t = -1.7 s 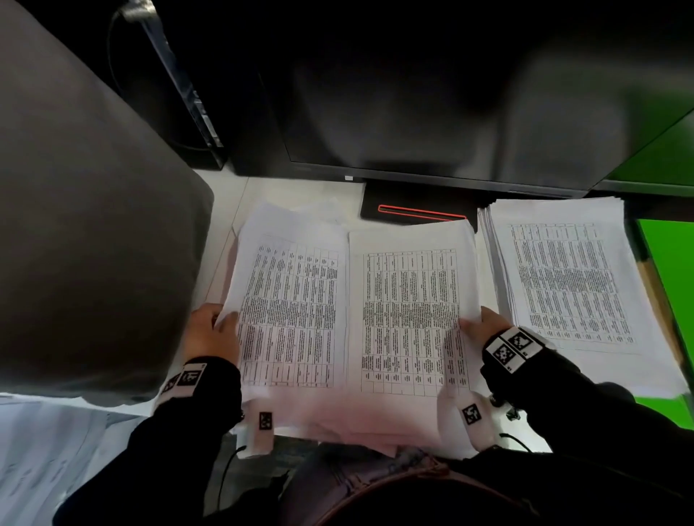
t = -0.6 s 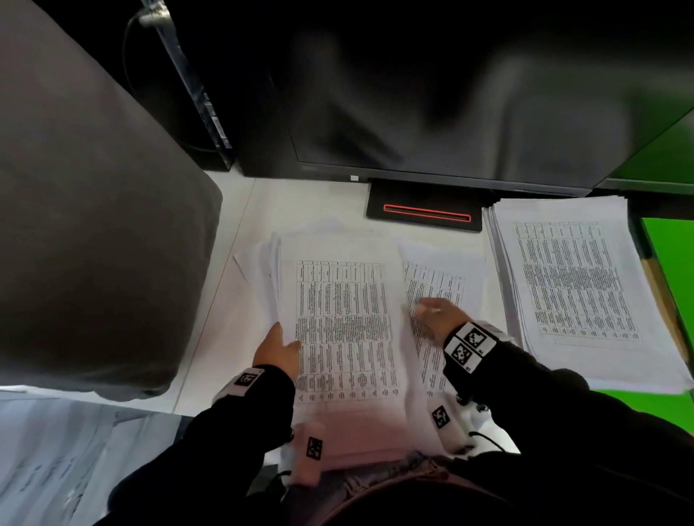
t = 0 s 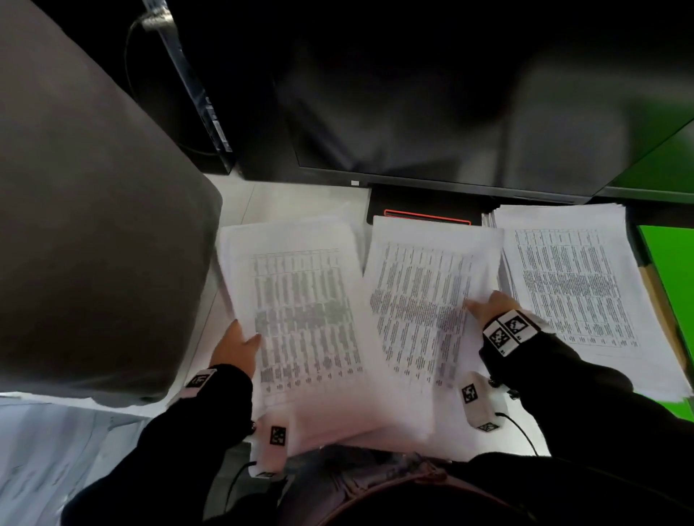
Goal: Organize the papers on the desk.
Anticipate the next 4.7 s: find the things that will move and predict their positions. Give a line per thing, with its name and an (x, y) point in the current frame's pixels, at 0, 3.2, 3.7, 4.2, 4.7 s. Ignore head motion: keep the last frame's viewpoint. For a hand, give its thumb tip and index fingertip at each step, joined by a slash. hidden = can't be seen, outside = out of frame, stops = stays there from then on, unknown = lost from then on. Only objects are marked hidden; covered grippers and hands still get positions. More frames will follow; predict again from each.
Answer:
stack of printed papers: (306, 323) (342, 298) (371, 307) (370, 317) (403, 337)
thin batch of printed sheets: (425, 320) (381, 336) hidden hidden hidden
left hand: (258, 336)/(247, 325) (273, 327)/(261, 319) (311, 318)/(314, 301) (317, 314)/(316, 306) (282, 327)/(243, 329)
right hand: (465, 302)/(487, 306) (413, 287)/(411, 249) (425, 274)/(438, 278) (416, 314)/(424, 289) (445, 334)/(464, 324)

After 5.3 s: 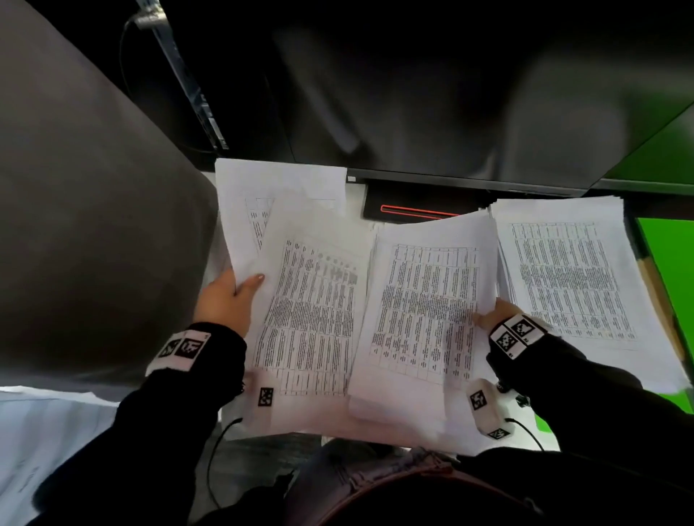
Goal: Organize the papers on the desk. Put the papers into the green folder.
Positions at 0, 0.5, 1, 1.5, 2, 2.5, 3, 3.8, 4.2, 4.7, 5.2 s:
stack of printed papers: (425, 320) (427, 322) (424, 328) (429, 323) (352, 294) (405, 305) (538, 316) (566, 291) (570, 324) (596, 207) (513, 214)
loose printed sheets: (298, 298) (306, 342) (297, 319) (324, 253) (326, 282) hidden hidden hidden hidden hidden hidden
left hand: (255, 272)/(248, 270) (276, 318)/(265, 322) (249, 293)/(249, 294) (272, 244)/(265, 233) (270, 235)/(271, 249) (344, 275)/(347, 278) (486, 305)/(493, 304) (520, 287)/(520, 279) (517, 331)/(501, 309) (513, 236)/(518, 212) (448, 229)/(445, 203)
right hand: (470, 317)/(484, 313) (472, 322)/(487, 317) (468, 324)/(482, 317) (463, 294)/(480, 292) (417, 296)/(417, 285) (484, 272)/(471, 293) (594, 311)/(595, 298) (602, 268)/(632, 288) (609, 308)/(611, 306) (627, 251)/(646, 231) (550, 250)/(551, 239)

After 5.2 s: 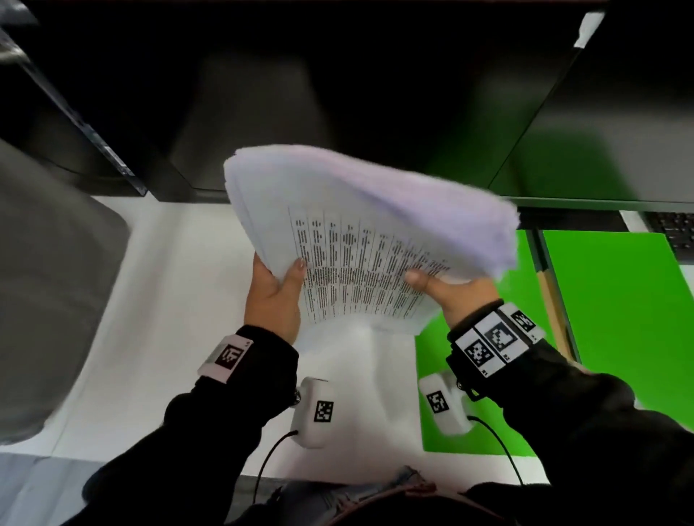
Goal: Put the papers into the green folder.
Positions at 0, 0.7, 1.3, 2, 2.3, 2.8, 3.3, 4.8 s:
stack of printed papers: (367, 241) (303, 254) (297, 257) (295, 292) (295, 300) (279, 303) (285, 296) (458, 355)
left hand: (301, 258)/(289, 235) (250, 271)/(236, 246) (169, 258)/(159, 243) (209, 318)/(184, 285) (203, 300)/(187, 277) (213, 298)/(200, 281) (215, 295)/(204, 277) (352, 338)/(365, 345)
right hand: (406, 275)/(416, 262) (375, 303)/(381, 289) (373, 308)/(392, 281) (370, 321)/(384, 299) (359, 317)/(384, 291) (352, 291)/(335, 258) (305, 288)/(307, 249) (518, 358)/(525, 343)

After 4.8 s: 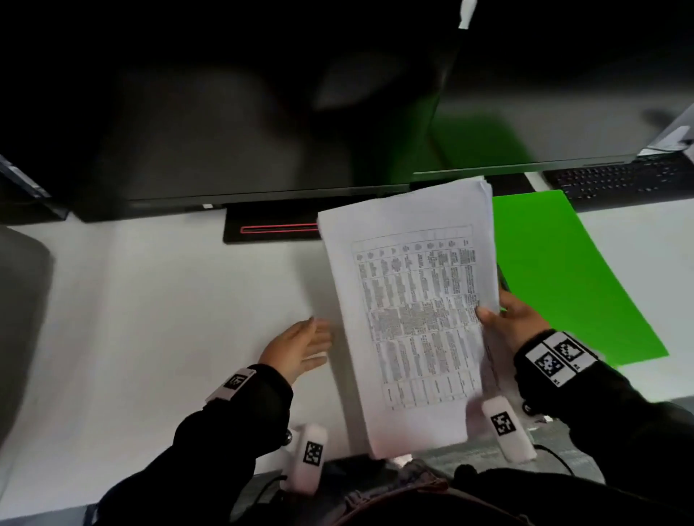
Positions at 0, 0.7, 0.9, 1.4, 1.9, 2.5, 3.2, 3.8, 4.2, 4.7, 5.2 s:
stack of printed papers: (414, 317) (465, 332) (456, 339) (428, 322) (391, 326) (375, 330) hidden hidden hidden hidden hidden
green folder: (548, 277) (548, 277) (537, 290) (342, 341) (293, 343) (286, 352) (368, 340) (362, 348) (410, 344) (516, 292) (522, 296)
left hand: (316, 319)/(329, 324) (388, 344)/(384, 341) (393, 344)/(391, 343) (202, 396)/(182, 385) (184, 367)/(180, 352) (270, 365)/(264, 348) (355, 403)/(357, 380) (308, 377)/(288, 358) (364, 380)/(343, 332) (490, 332)/(478, 289) (502, 343)/(502, 301)
right hand: (464, 306)/(468, 294) (521, 326)/(516, 315) (512, 336)/(505, 323) (479, 319)/(476, 312) (436, 309)/(434, 302) (419, 316)/(425, 312) (445, 299)/(431, 320) (412, 338)/(433, 353) (464, 339)/(467, 332) (574, 282)/(577, 276) (584, 285)/(589, 265)

